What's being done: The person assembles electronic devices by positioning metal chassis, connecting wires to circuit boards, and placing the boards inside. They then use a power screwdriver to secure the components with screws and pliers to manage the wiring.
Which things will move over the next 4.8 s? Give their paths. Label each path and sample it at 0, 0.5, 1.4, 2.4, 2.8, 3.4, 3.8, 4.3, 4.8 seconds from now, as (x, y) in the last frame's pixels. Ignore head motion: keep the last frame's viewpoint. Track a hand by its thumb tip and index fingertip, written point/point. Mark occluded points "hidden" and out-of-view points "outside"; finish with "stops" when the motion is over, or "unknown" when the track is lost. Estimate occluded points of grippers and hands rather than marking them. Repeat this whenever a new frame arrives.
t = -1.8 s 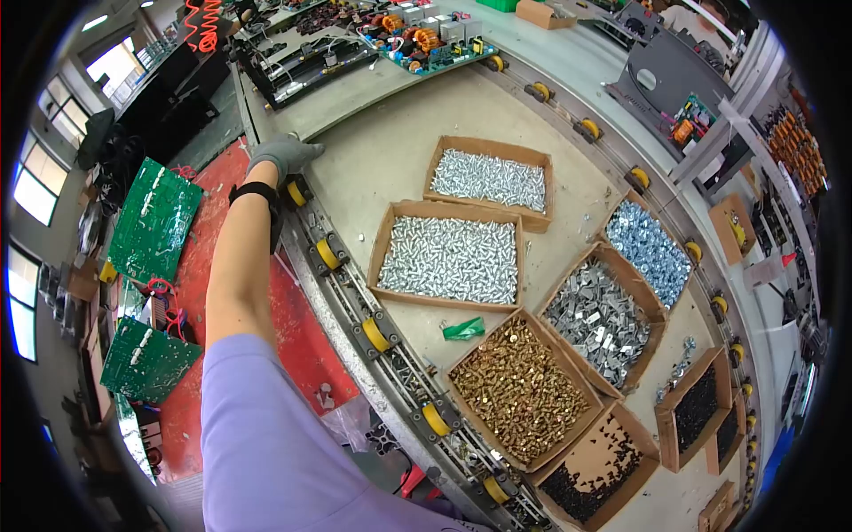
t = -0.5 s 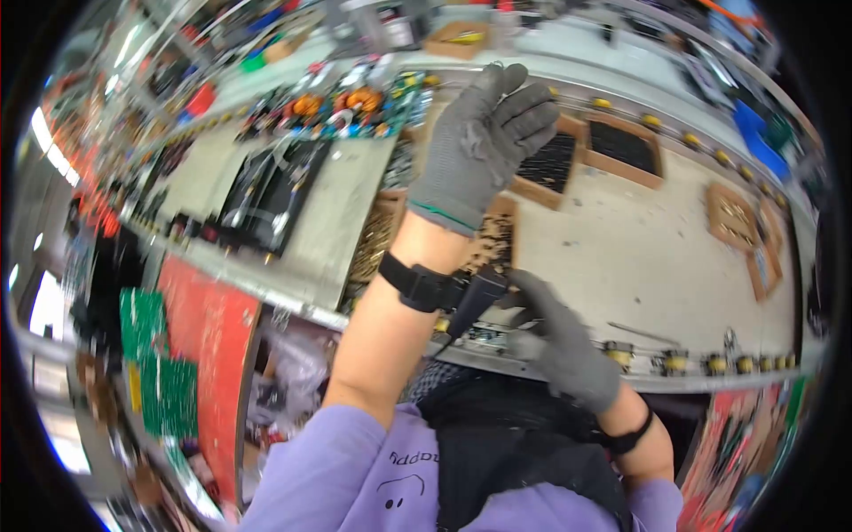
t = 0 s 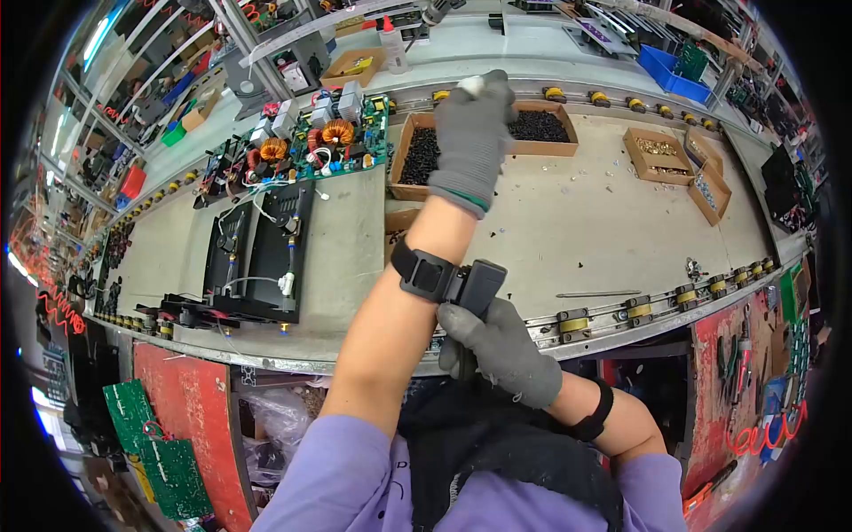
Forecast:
black L-shaped metal chassis: (273, 259) (273, 259) (273, 259) (268, 268) (317, 271) (357, 274) (353, 258) (371, 284) (350, 285)
black L-shaped metal chassis: (224, 259) (224, 259) (224, 259) (224, 259) (221, 279) (190, 242) (187, 234) stops
left hand: (512, 94)/(505, 85) (461, 199)/(459, 173) (509, 349)/(519, 330) (234, 396)/(241, 373) (194, 342)/(192, 320) (188, 242)/(178, 224) (268, 261)/(287, 232) (263, 305)/(269, 290) (340, 206)/(336, 206)
right hand: (441, 303)/(437, 330) (606, 156)/(571, 167) (543, 105)/(540, 103) (284, 350)/(282, 294) (372, 293)/(358, 292) (355, 184)/(379, 176) (327, 217)/(353, 181) (366, 239)/(382, 192) (346, 265)/(360, 198)

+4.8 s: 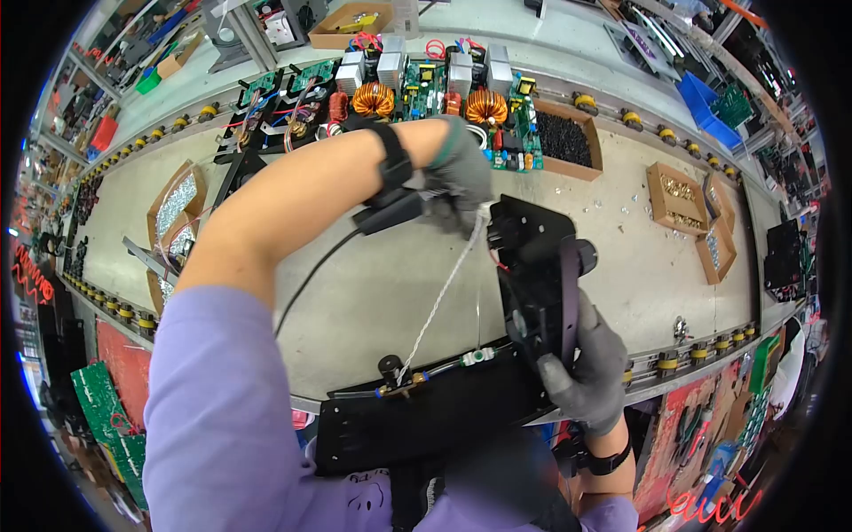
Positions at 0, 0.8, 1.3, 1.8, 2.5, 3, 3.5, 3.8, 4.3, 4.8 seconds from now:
flat grey conveyor pallet: (399, 259) (369, 239) (399, 238) (505, 250) (558, 229) stops
black L-shaped metal chassis: (506, 352) (668, 280) (668, 280) (668, 280) (668, 280) (668, 280) (668, 280) (668, 280) (660, 288) (662, 286)
black L-shaped metal chassis: (233, 180) (233, 180) (274, 248) (423, 277) (492, 299) (486, 321) (466, 284) (483, 260) (503, 241) (413, 265)
green circuit board with coils and heatsinks: (495, 114) (495, 114) (495, 114) (495, 114) (495, 114) (495, 114) (495, 114) (495, 114) (495, 114) (624, 160)
green circuit board with coils and heatsinks: (383, 98) (383, 98) (383, 98) (383, 98) (383, 98) (383, 98) (383, 98) (383, 98) (383, 98) (573, 126)
left hand: (460, 231)/(449, 227) (345, 178)/(375, 129) (170, 258)/(167, 225) (324, 386)/(321, 354) (432, 256)/(446, 260) (427, 191)/(440, 197) (526, 187)/(526, 155) (339, 375)/(379, 314) (359, 266)/(389, 204) (567, 87)/(553, 69)
right hand: (543, 354)/(571, 282) (422, 425)/(399, 401) (487, 398)/(473, 380) (465, 447)/(456, 425) (502, 367)/(511, 318) (498, 398)/(493, 388) (451, 344)/(469, 296) (465, 344)/(487, 288) (656, 286)/(676, 241) (625, 108)/(637, 107)

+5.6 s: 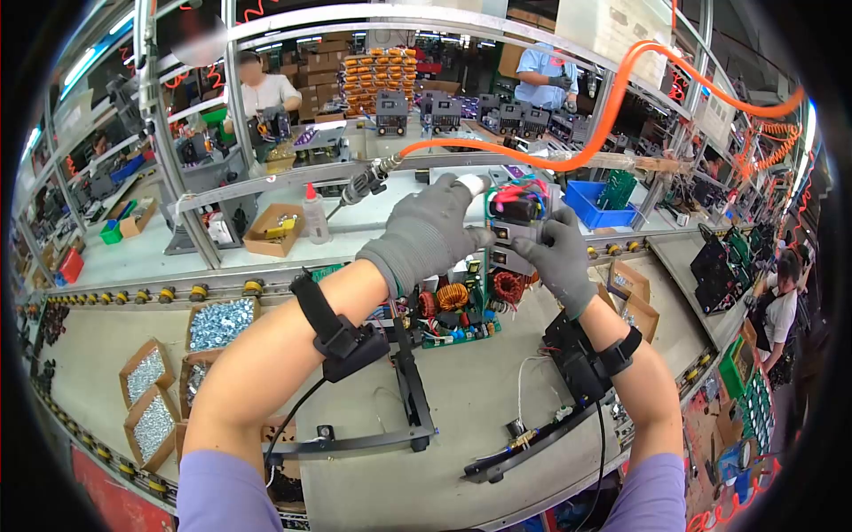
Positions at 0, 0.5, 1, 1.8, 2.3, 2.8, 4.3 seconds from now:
green circuit board with coils and heatsinks: (516, 239) outside outside (360, 514) (364, 509) (365, 513) (377, 513)
left hand: (484, 234)/(476, 187) (300, 519)/outside (284, 520)/(283, 508) (310, 522)/(310, 511) outside/(302, 525) outside outside/(340, 520)
right hand: (516, 245)/(542, 250) outside/(498, 496) outside outside outside outside outside

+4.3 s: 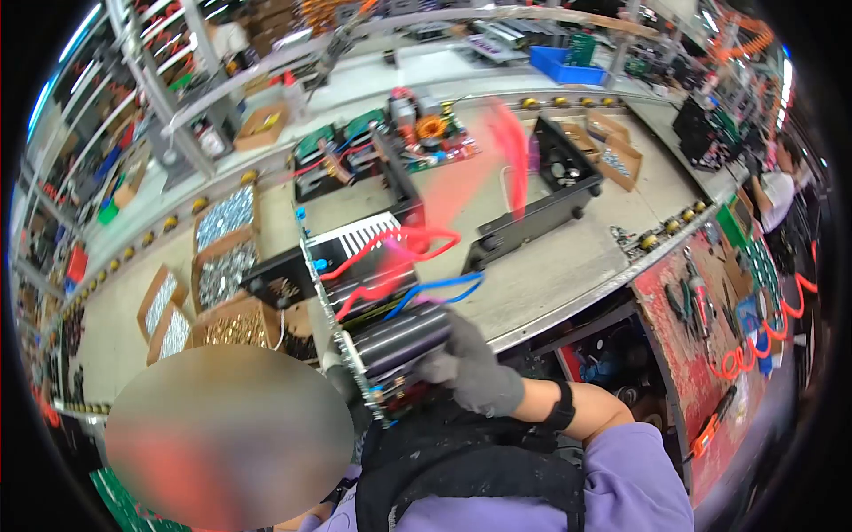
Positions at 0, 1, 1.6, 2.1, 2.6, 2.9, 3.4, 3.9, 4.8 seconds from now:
black L-shaped metal chassis: (552, 193) (549, 182) (517, 154) stops
green circuit board with coils and heatsinks: (379, 306) (400, 320) (480, 268) (523, 254) (536, 229) stops
green circuit board with coils and heatsinks: (431, 133) (431, 133) (431, 133) (431, 133) (431, 133) (442, 135) (440, 132) (387, 21) (402, 332)
left hand: (332, 379)/(348, 345) (347, 331)/(309, 289) (437, 294)/(393, 250) (409, 318)/(398, 271) (395, 307)/(401, 279) (387, 303)/(397, 275) (389, 299)/(398, 276) (340, 210)/(335, 163) (250, 367)/(256, 364)
right hand: (421, 368)/(390, 312) (551, 212)/(562, 163) (540, 233)/(546, 226) (577, 219)/(579, 218) (451, 78)/(463, 74) (425, 102)/(438, 108) (429, 111)/(440, 97) (409, 33)/(392, 11) (376, 351)/(355, 331)

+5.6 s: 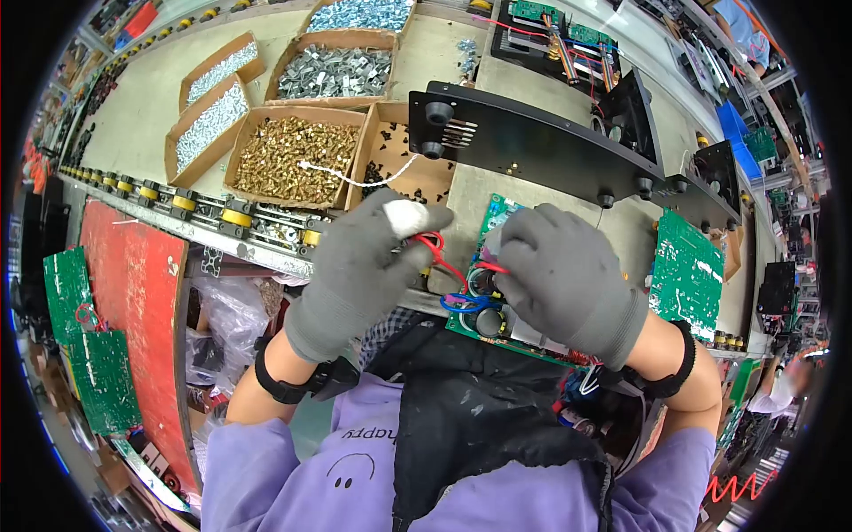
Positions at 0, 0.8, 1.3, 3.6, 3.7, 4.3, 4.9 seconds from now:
green circuit board with coils and heatsinks: (526, 293) (534, 280) (535, 275) (543, 283) (543, 281) (549, 279) (596, 293)
left hand: (428, 254)/(443, 219) (456, 285)/(463, 234) (458, 260)/(458, 242) (285, 210)/(280, 154) (429, 276)/(459, 207) (210, 195)/(231, 163) (551, 300)/(554, 277)
right hand: (505, 280)/(505, 262) (522, 257)/(514, 235) (528, 245)/(520, 228) (557, 277)/(563, 226) (557, 273)/(564, 219) (550, 289)/(560, 239) (627, 346)/(648, 305)

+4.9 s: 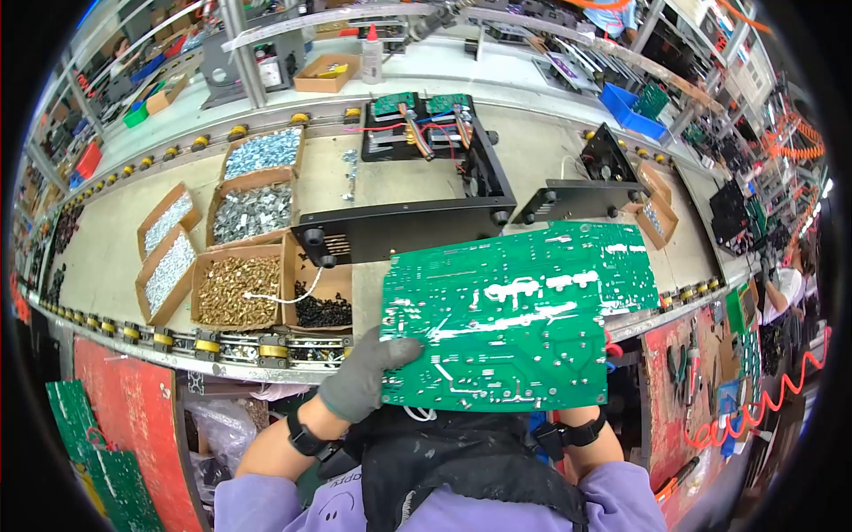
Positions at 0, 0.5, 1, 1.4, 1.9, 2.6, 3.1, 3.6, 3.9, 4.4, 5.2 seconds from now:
black L-shaped metal chassis: (592, 186) (592, 186) (592, 186) (592, 186) (576, 169) (566, 174) stops
black L-shaped metal chassis: (426, 219) (426, 219) (426, 219) (426, 219) (449, 198) (404, 195) stops
green circuit board with coils and heatsinks: (493, 322) (478, 320) (472, 319) (476, 310) (476, 310) (453, 285) (439, 292) stops
red pneumatic screwdriver: (692, 366) (692, 366) (692, 366) (692, 366) (692, 366) (692, 366) (692, 366) (696, 361) (721, 353) (533, 277) (362, 256)
left hand: (418, 341)/(437, 325) (435, 332)/(436, 317) (394, 307)/(380, 318) (367, 286)/(359, 270) (405, 200)/(412, 149) (460, 349)/(482, 298) (343, 311)/(343, 289) (306, 286)/(311, 284) (268, 262)/(279, 259) (486, 394)/(485, 394) (315, 292)/(315, 262)
right hand: (535, 353)/(543, 311) (581, 370)/(579, 355) (664, 338)/(669, 327) (574, 251)/(578, 204) (560, 176)/(555, 152) (514, 298)/(511, 267) (588, 329)/(605, 302) (693, 352)/(696, 361) (717, 339)/(718, 338) (524, 284)/(491, 293) (372, 291)/(376, 195)

